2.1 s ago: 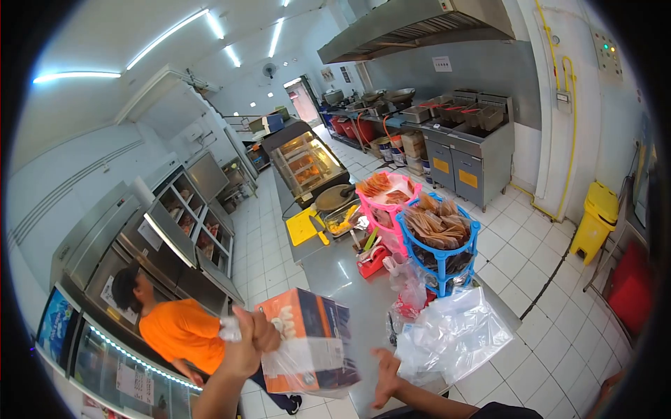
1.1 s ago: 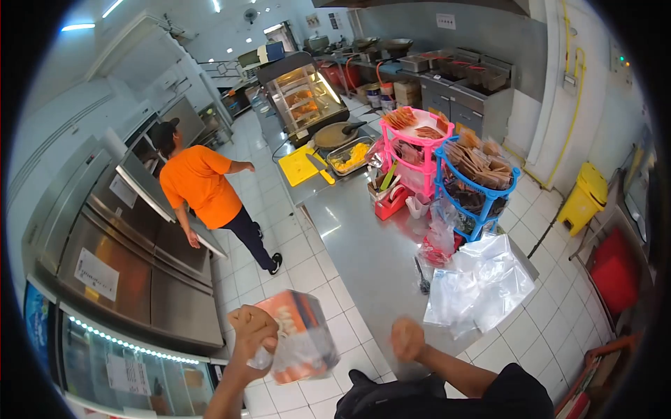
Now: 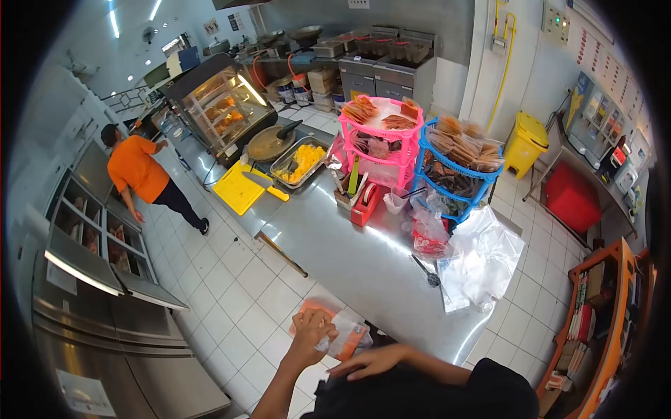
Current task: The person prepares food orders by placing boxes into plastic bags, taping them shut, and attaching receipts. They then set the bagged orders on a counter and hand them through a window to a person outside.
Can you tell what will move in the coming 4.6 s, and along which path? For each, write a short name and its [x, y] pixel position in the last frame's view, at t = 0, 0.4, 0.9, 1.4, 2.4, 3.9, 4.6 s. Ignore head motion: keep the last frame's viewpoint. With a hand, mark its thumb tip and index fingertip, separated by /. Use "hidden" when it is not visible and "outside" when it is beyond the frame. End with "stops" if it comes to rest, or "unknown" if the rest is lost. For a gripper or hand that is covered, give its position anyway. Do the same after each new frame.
orange and navy food box in clear plastic bag: [330, 330] [340, 254] [327, 243] [329, 243] [330, 244] [329, 235] [334, 239]
left hand: [338, 334]/[332, 334] [345, 259]/[341, 256] [332, 258]/[333, 258] [338, 258]/[336, 256] [338, 254]/[338, 252] [340, 233]/[336, 234] [335, 233]/[332, 228]
right hand: [350, 378]/[329, 374] [391, 192]/[390, 188] [388, 194]/[388, 194] [392, 196]/[390, 195] [395, 205]/[395, 198] [346, 233]/[347, 227] [332, 244]/[333, 237]

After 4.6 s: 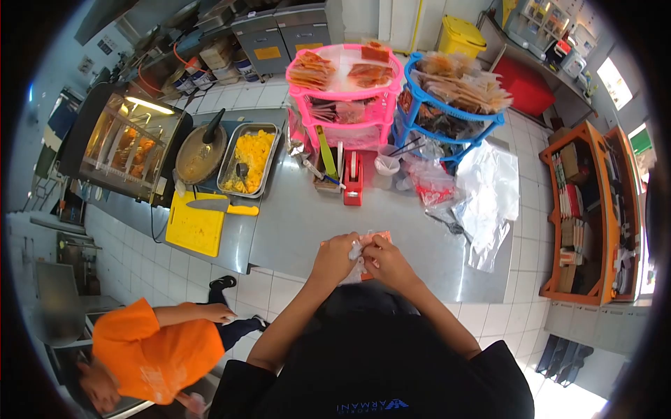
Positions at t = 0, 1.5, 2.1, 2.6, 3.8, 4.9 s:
orange and navy food box in clear plastic bag: [365, 255] [356, 251] [355, 251] [356, 251] [357, 250] [376, 265]
left hand: [361, 247]/[354, 242] [357, 270]/[358, 264] [359, 267]/[354, 263] [359, 267]/[352, 262] [349, 265]/[358, 249] [364, 255]/[366, 252]
right hand: [366, 262]/[363, 254] [362, 259]/[360, 254] [369, 258]/[367, 256] [369, 257]/[366, 256] [372, 279]/[375, 274] [369, 279]/[369, 271]

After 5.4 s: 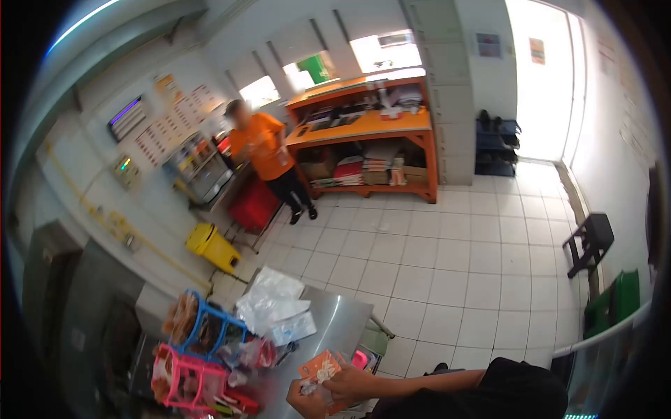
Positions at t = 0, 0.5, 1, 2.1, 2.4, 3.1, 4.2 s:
orange and navy food box in clear plastic bag: [323, 375] [403, 259] [413, 155] [381, 107] [378, 102] [368, 98] [372, 104]
red and white food box in clear plastic bag: [390, 111] [390, 111] [390, 111] [390, 111] [390, 111] [388, 110] [392, 84]
left hand: [313, 383]/[310, 381] [396, 254]/[392, 255] [412, 155]/[409, 155] [379, 105]/[378, 105] [375, 102]/[374, 99] [365, 99]/[363, 98] [370, 103]/[367, 106]
right hand: [336, 391]/[328, 382] [410, 274]/[409, 268] [417, 175]/[419, 168] [389, 109]/[389, 106] [385, 101]/[386, 102] [386, 110]/[388, 105] [392, 79]/[392, 77]

